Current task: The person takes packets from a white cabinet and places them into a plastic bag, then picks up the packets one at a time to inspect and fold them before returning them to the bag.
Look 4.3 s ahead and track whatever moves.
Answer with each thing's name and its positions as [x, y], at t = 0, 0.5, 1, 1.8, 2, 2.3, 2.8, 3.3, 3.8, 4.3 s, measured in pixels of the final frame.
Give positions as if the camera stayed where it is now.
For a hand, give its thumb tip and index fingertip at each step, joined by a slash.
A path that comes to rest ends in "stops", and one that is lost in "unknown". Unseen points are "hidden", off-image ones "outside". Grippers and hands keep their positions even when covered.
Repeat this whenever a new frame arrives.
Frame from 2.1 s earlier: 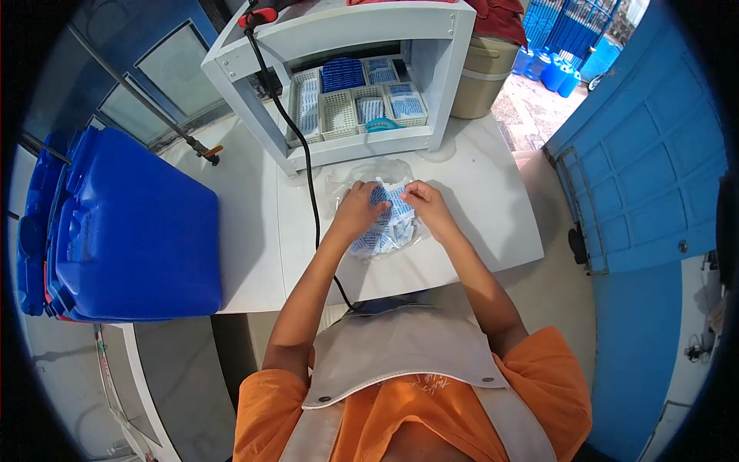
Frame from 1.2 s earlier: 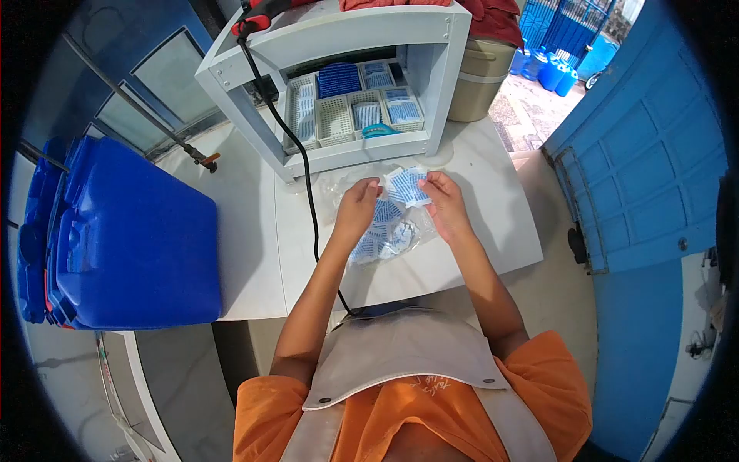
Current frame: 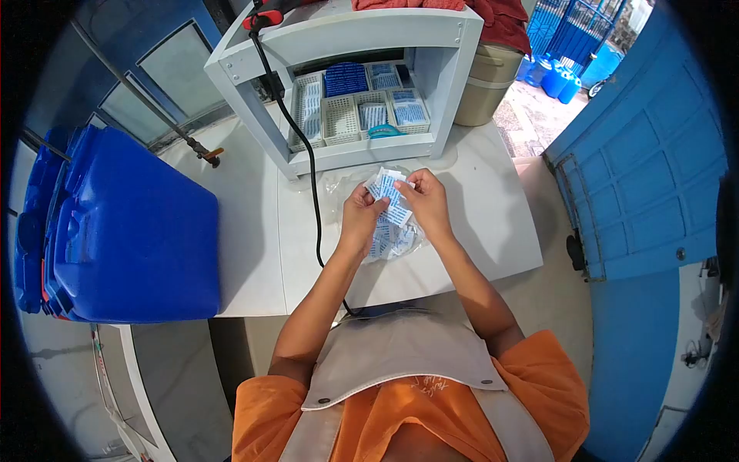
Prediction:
stack of blue-and-white packets: [390, 194] [389, 189] [398, 182] [398, 180] [398, 184] [395, 189] [391, 191] [383, 175] hidden hidden
left hand: [389, 194]/[386, 182] [386, 193]/[383, 185] [394, 189]/[390, 178] [390, 189]/[393, 176] [387, 188]/[393, 176] [384, 181]/[392, 167] [382, 181]/[385, 162] [379, 168]/[379, 149] [377, 194]/[377, 177] [371, 218]/[374, 210]
right hand: [400, 180]/[403, 178] [419, 175]/[419, 173] [404, 178]/[404, 181] [407, 174]/[405, 170] [406, 180]/[401, 174] [401, 186]/[401, 180] [405, 206]/[399, 181] [399, 177]/[395, 166] [395, 68]/[394, 71] [381, 69]/[385, 68]

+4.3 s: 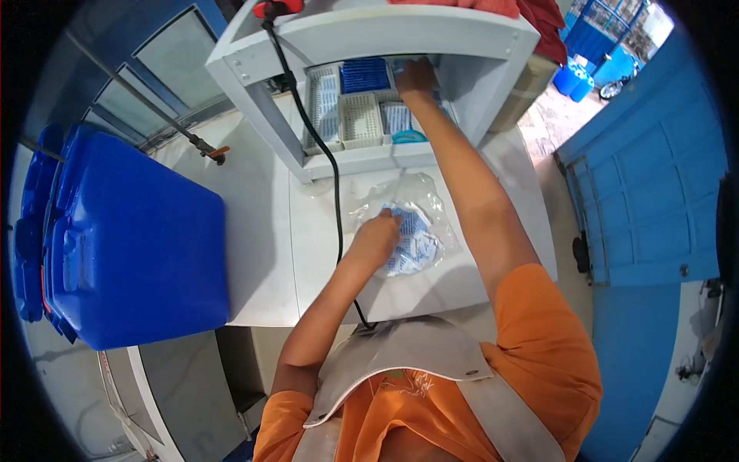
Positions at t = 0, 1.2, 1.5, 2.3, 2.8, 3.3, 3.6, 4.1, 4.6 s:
stack of blue-and-white packets: hidden [416, 208] [420, 213] [429, 222] [431, 218] [432, 217] [432, 220] [426, 157] hidden
left hand: [393, 232]/[396, 223] [412, 211]/[414, 206] [410, 215]/[416, 206] [414, 212]/[424, 207] [424, 217]/[431, 211] [416, 188]/[428, 206] [422, 192]/[427, 210] [406, 196]/[399, 200] [388, 219]/[388, 219]
right hand: [406, 66]/[409, 65] [425, 213]/[432, 197] [441, 213]/[447, 197] [448, 222]/[453, 216] [447, 213]/[445, 192] [452, 215]/[440, 203] [447, 219]/[442, 210] [443, 157]/[437, 152] [416, 72]/[415, 73]

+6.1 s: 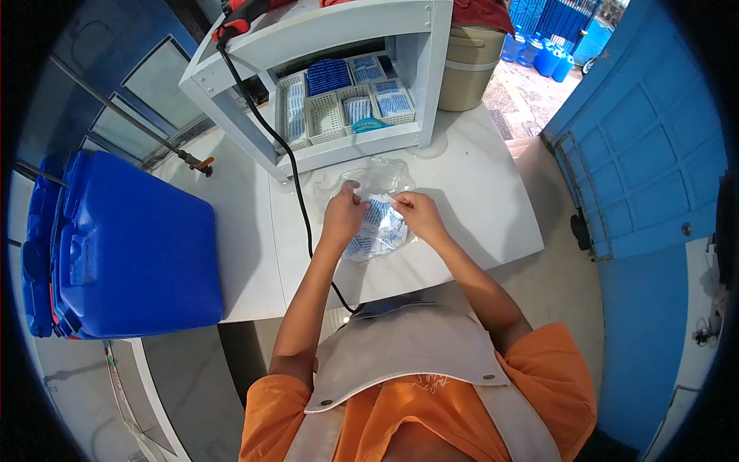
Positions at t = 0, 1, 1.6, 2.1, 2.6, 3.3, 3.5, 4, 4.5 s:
left hand: [367, 202]/[360, 190] [379, 202]/[372, 206] [363, 195]/[370, 194] [360, 195]/[367, 192] [361, 196]/[367, 192] [363, 199]/[370, 193] [360, 199]/[366, 195] [362, 200]/[366, 195] [375, 209]/[375, 205]
right hand: [396, 203]/[397, 197] [386, 202]/[389, 199] [384, 200]/[382, 200] [395, 194]/[393, 187] [391, 203]/[383, 194] [382, 205]/[384, 206] [397, 194]/[401, 187] [389, 203]/[396, 187] [393, 193]/[393, 189]

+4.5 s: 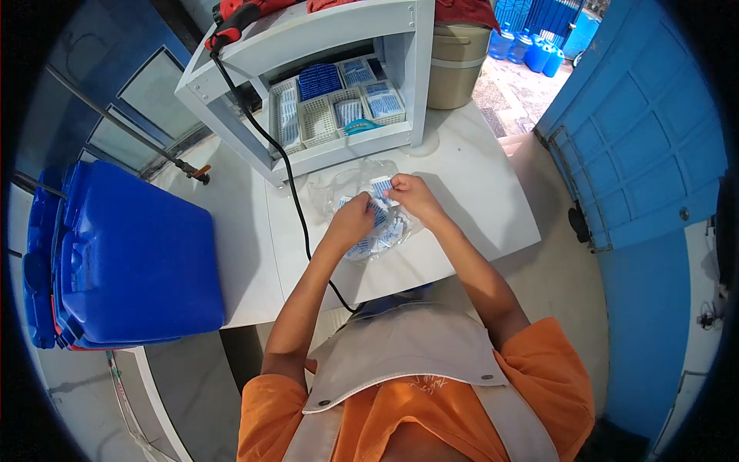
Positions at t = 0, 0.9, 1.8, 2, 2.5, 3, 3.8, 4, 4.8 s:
stack of blue-and-white packets: [380, 194] [372, 190] [363, 140] [359, 77] hidden hidden hidden hidden hidden
left hand: [370, 208]/[370, 204] [369, 185]/[373, 179] [354, 172]/[360, 167] [360, 190]/[361, 186] [341, 212]/[346, 204] [373, 225]/[369, 210] [363, 209]/[359, 205] [364, 207]/[359, 207] [373, 210]/[367, 205]
right hand: [387, 191]/[386, 188] [386, 188]/[378, 170] [380, 145]/[373, 132] [367, 72]/[365, 71] [355, 69]/[359, 69] [382, 213]/[381, 204] [390, 211]/[383, 193] [386, 208]/[381, 191] [379, 199]/[383, 201]

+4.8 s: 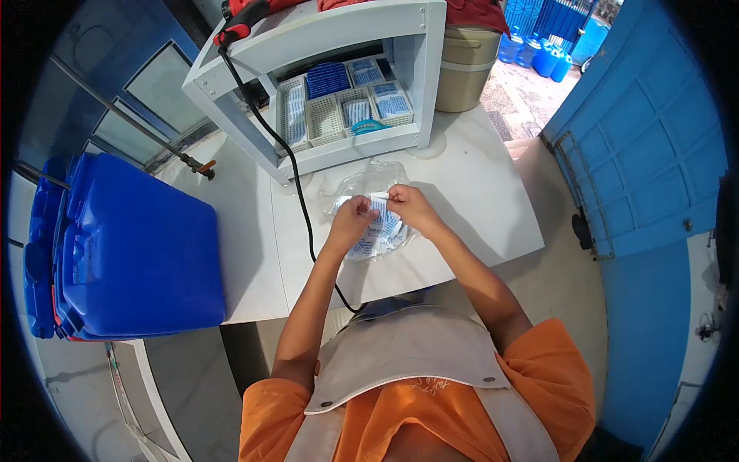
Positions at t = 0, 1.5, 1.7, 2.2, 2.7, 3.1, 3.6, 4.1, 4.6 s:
stack of blue-and-white packets: [379, 208] [384, 192] [382, 191] [387, 189] [380, 180] [377, 180] [383, 108] [383, 101] hidden
left hand: [378, 211]/[372, 205] [378, 188]/[382, 185] [381, 185]/[383, 183] [381, 184]/[387, 181] [380, 179]/[387, 175] [376, 179]/[385, 174] [373, 183]/[376, 173] [361, 200]/[362, 198] [355, 211]/[353, 200]
right hand: [384, 200]/[388, 203] [403, 188]/[403, 185] [401, 188]/[402, 186] [407, 177]/[405, 175] [396, 177]/[405, 155] [393, 192]/[393, 165] [393, 111]/[391, 98] [389, 105]/[389, 103] [386, 123]/[380, 119]

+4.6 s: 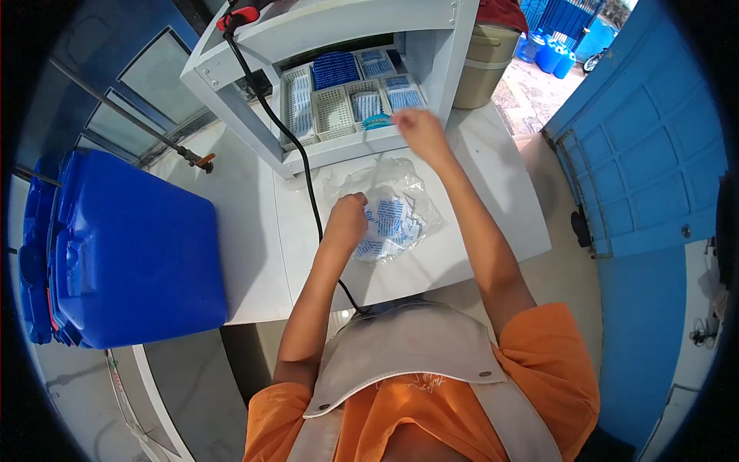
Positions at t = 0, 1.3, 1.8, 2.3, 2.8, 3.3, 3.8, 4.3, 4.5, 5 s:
stack of blue-and-white packets: hidden [397, 210] [406, 195] [399, 192] [399, 189] [396, 192] [399, 181] stops
left hand: [366, 210]/[364, 199] [389, 208]/[385, 197] [388, 205]/[384, 197] [381, 188]/[382, 186] [381, 191]/[382, 182] [377, 188]/[381, 180] [393, 180]/[393, 163] [396, 180]/[400, 165] [389, 177]/[390, 161] [394, 172]/[396, 155]
right hand: [402, 120]/[396, 115] [405, 207]/[405, 199] [415, 184]/[414, 181] [420, 186]/[422, 182] [421, 180]/[423, 180] [422, 183]/[420, 173] [410, 184]/[411, 174] [412, 186]/[412, 169] [411, 190]/[410, 171] [412, 186]/[410, 165]

